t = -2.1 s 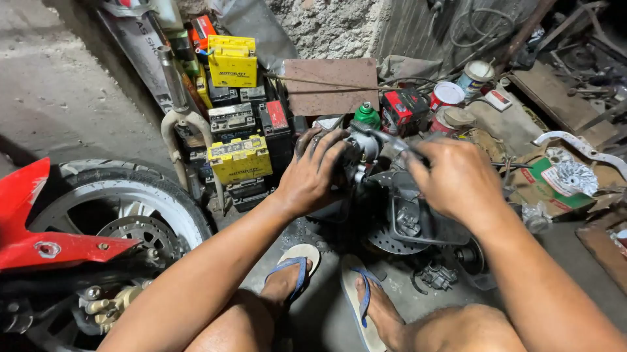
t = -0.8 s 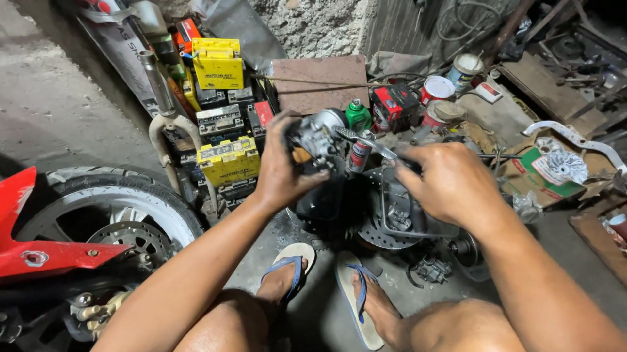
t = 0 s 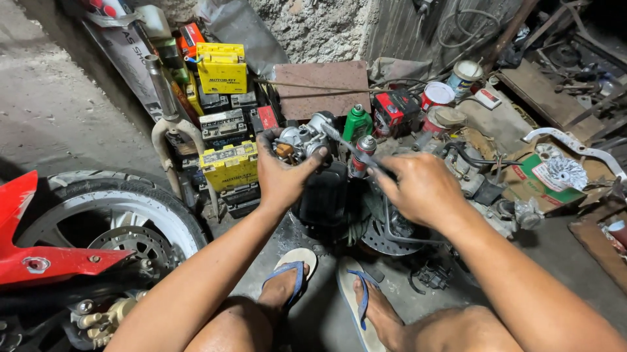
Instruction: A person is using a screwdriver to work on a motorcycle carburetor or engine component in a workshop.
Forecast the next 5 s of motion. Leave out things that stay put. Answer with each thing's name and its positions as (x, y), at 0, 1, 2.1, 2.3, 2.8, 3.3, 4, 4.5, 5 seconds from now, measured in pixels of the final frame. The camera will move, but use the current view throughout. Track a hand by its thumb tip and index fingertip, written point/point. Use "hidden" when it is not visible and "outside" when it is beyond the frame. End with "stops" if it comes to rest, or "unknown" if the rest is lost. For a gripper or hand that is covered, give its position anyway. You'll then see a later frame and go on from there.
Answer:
left hand: (324, 152)/(281, 133) (326, 158)/(285, 136) (311, 136)/(287, 147) (299, 124)/(290, 141) (298, 129)/(297, 149) (292, 125)/(292, 145) (300, 128)/(296, 143) (293, 130)/(290, 142) (298, 127)/(292, 141)
right hand: (381, 174)/(382, 165) (377, 170)/(380, 160) (373, 171)/(370, 159) (373, 169)/(367, 156) (377, 173)/(373, 162) (374, 175)/(370, 163) (367, 171)/(364, 161) (369, 173)/(366, 160) (379, 172)/(375, 158)

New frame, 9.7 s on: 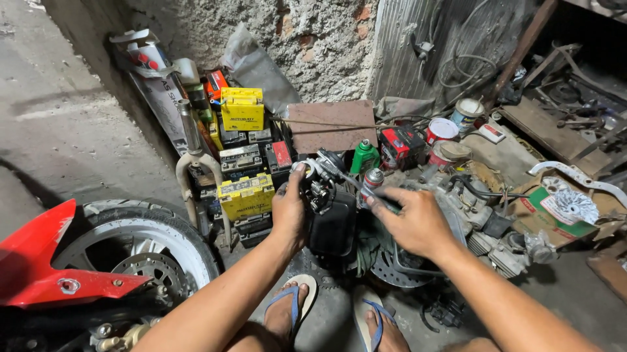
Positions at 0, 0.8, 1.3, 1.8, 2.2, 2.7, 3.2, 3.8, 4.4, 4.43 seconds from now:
toothbrush-style cleaning brush: (360, 187) (364, 183) (373, 186) (370, 180) (379, 180) (377, 180) (378, 182) (375, 181) (371, 182) (369, 185)
left hand: (303, 163)/(303, 179) (327, 180)/(291, 163) (338, 192)/(304, 163) (341, 203)/(304, 161) (341, 200)/(303, 157) (341, 202)/(308, 157) (341, 200)/(305, 156) (335, 213)/(316, 159) stops
right hand: (377, 206)/(373, 199) (380, 202)/(380, 195) (384, 202)/(383, 194) (384, 201)/(383, 189) (390, 199)/(388, 187) (389, 198)/(386, 188) (396, 202)/(395, 192) (398, 197)/(398, 187) (393, 201)/(393, 189) (393, 203)/(393, 192)

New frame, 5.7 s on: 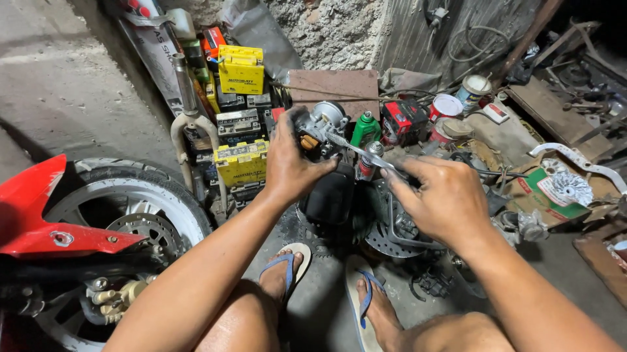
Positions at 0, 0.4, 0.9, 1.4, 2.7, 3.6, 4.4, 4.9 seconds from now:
silver metal carburetor: (321, 129) (326, 131) (344, 127) (340, 128) (311, 143) (326, 156) stops
toothbrush-style cleaning brush: (372, 158) (384, 154) (410, 150) (410, 151) (369, 152) (370, 160) (378, 165) (377, 165)
left hand: (334, 160)/(304, 111) (340, 159)/(306, 112) (368, 155)/(321, 109) (366, 152)/(316, 111) (317, 182)/(302, 121) (318, 176)/(332, 149) (321, 178)/(341, 160) (320, 179)/(340, 160)
right hand: (394, 177)/(399, 169) (399, 174)/(400, 161) (429, 170)/(425, 160) (430, 173)/(426, 161) (388, 180)/(388, 169) (387, 180)/(389, 171) (398, 184)/(395, 175) (398, 186)/(400, 176)

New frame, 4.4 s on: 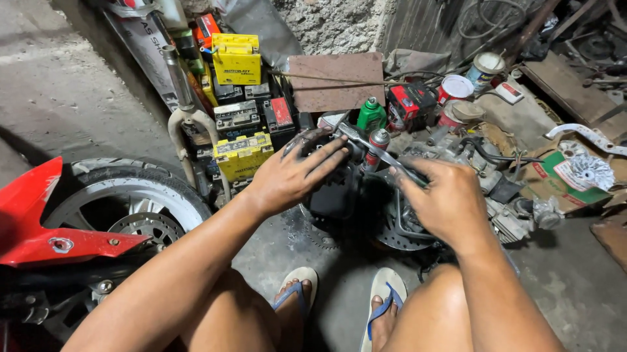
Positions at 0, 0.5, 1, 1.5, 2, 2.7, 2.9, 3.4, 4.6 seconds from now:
left hand: (323, 169)/(344, 150) (322, 170)/(342, 151) (327, 174)/(353, 153) (320, 168)/(347, 154) (327, 168)/(341, 143) (318, 164)/(334, 139) (319, 164)/(335, 139) (315, 163)/(329, 134) (326, 172)/(333, 129)
right hand: (405, 175)/(401, 165) (404, 177)/(407, 166) (407, 176)/(403, 162) (409, 177)/(403, 163) (411, 178)/(406, 166) (407, 188)/(405, 174) (401, 179)/(399, 165) (400, 177)/(395, 165) (410, 176)/(406, 166)

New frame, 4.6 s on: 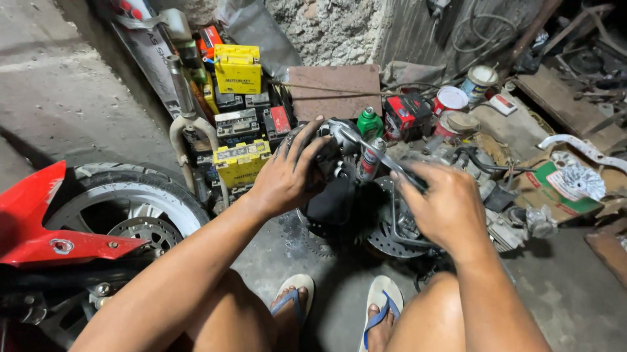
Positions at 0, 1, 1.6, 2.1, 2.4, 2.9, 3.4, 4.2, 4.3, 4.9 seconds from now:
silver metal carburetor: (331, 147) (328, 144) (308, 132) (307, 135) (304, 135) (299, 132) (298, 129) (308, 130) (313, 133) (309, 130)
toothbrush-style cleaning brush: (384, 158) (367, 147) (372, 145) (369, 143) (359, 149) (353, 153) (350, 153) (376, 158) (381, 151) (375, 154)
left hand: (322, 176)/(328, 134) (326, 181)/(316, 125) (330, 155)/(284, 118) (324, 147)/(280, 125) (318, 144)/(277, 127) (294, 131)/(284, 140) (286, 121)/(287, 136) (299, 122)/(292, 136) (299, 121)/(288, 134) (294, 113)/(288, 127)
right hand: (403, 180)/(400, 171) (382, 169)/(380, 159) (382, 165)/(378, 156) (386, 165)/(382, 155) (377, 171)/(375, 164) (372, 173)/(368, 164) (368, 175)/(366, 167) (395, 184)/(392, 172) (391, 173)/(391, 160) (390, 176)/(389, 164)

